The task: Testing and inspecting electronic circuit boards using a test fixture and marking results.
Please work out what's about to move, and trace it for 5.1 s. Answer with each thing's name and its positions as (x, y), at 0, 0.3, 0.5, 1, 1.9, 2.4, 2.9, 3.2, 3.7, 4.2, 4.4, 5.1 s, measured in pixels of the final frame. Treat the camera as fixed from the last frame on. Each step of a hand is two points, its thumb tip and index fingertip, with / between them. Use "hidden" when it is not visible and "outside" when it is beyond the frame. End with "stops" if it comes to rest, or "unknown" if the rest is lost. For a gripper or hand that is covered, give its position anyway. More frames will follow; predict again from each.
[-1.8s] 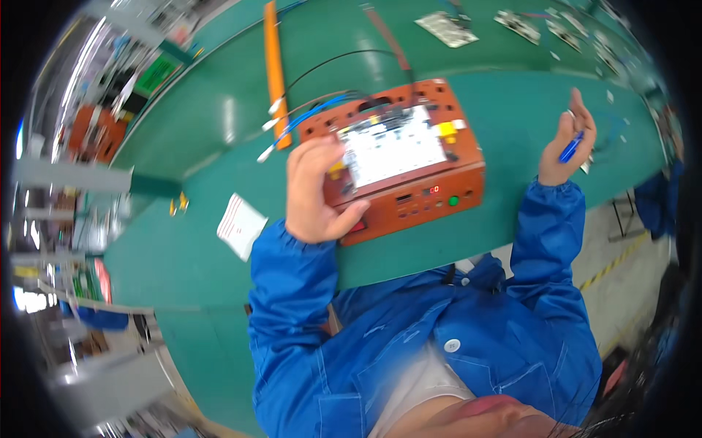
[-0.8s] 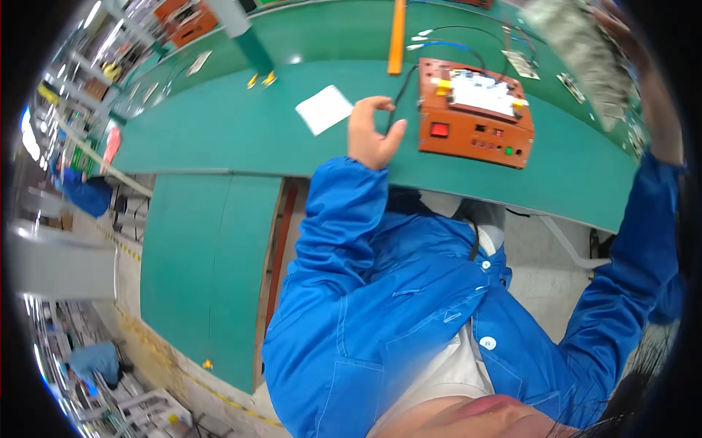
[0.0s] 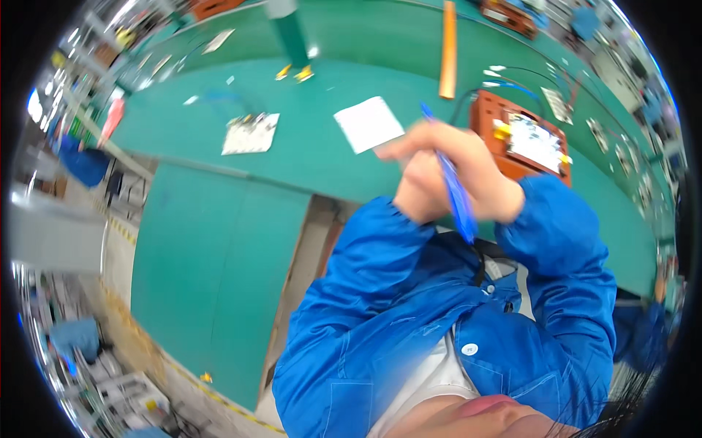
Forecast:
blue ballpoint pen: (451, 181) (603, 164) (578, 142) (566, 114) (590, 187) (571, 165) stops
white circuit board with wires: (557, 105) (557, 105) (557, 105) (553, 112) (581, 168) (596, 212) stops
left hand: (463, 185)/(462, 166) (455, 191)/(452, 167) (453, 187)/(447, 162) (447, 191)/(440, 166) (517, 261)/(516, 250) (520, 275)/(516, 266) stops
right hand: (408, 167)/(400, 145) (597, 143)/(596, 139) (576, 127)/(583, 128) (563, 108)/(566, 111) (588, 164)/(587, 158) (561, 154)/(558, 138) stops

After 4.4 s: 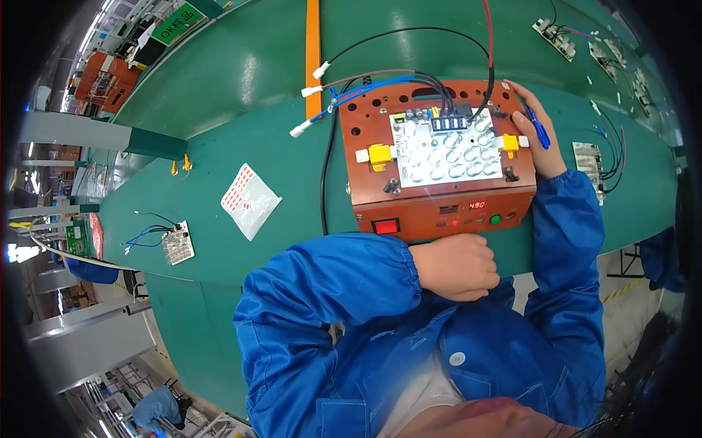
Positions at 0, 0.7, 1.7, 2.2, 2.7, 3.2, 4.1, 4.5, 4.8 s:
blue ballpoint pen: (536, 125) (534, 121) (535, 121) (531, 122) (530, 125) (531, 126) (501, 253) (506, 241) (538, 237)
right hand: (514, 113)/(506, 85) (514, 112)/(506, 83) (514, 110)/(506, 83) (510, 115)/(502, 85) (511, 117)/(505, 86) (512, 117)/(506, 86) (526, 242)/(444, 208) (527, 238)/(456, 201) (567, 228)/(497, 192)

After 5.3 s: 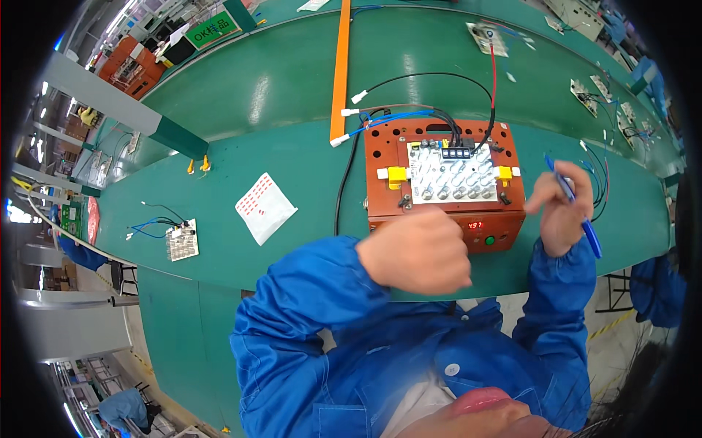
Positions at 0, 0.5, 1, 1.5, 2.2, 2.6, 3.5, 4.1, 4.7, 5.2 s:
blue ballpoint pen: (574, 205) (557, 194) (549, 198) (550, 197) (546, 192) (545, 197) (549, 197) (550, 200) (511, 257) (503, 254)
left hand: (454, 274)/(446, 262) (394, 252)/(384, 183) (401, 247)/(389, 181) (402, 242)/(389, 179) (402, 239)/(386, 173) (397, 238)/(384, 177) (411, 217)/(405, 165) (411, 212)/(406, 164) (416, 213)/(412, 170) (414, 210)/(413, 172)
right hand: (588, 208)/(544, 166) (558, 178)/(538, 167) (548, 180)/(529, 175) (549, 177)/(528, 175) (546, 170)/(526, 169) (544, 173)/(524, 172) (550, 191)/(530, 176) (576, 202)/(527, 167) (527, 243)/(461, 256) (528, 238)/(456, 245)

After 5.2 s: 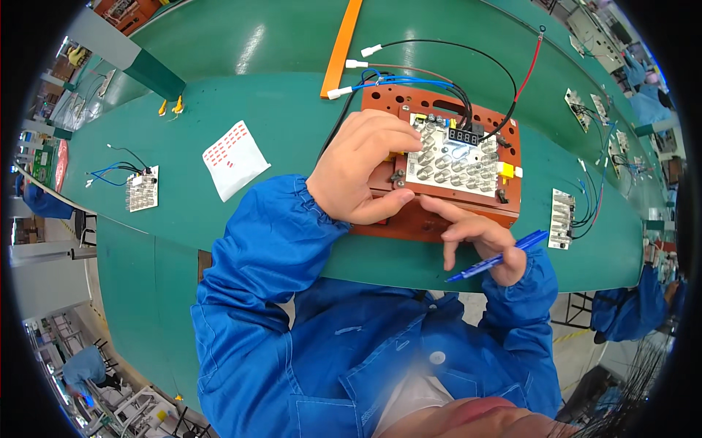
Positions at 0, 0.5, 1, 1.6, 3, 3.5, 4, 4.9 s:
blue ballpoint pen: (497, 257) (525, 206) (540, 200) (540, 198) (541, 208) (542, 195) stops
left hand: (406, 189)/(416, 147) (410, 202)/(436, 135) (406, 190)/(407, 131) (398, 171)/(385, 126) (389, 191)/(386, 146) (387, 161)/(379, 135) (383, 146)/(377, 130) (384, 148)/(377, 134)
right hand: (527, 247)/(446, 237) (501, 196)/(514, 168) (525, 185)/(532, 156) (527, 179)/(531, 155) (526, 195)/(528, 175) (527, 172)/(526, 161) stops

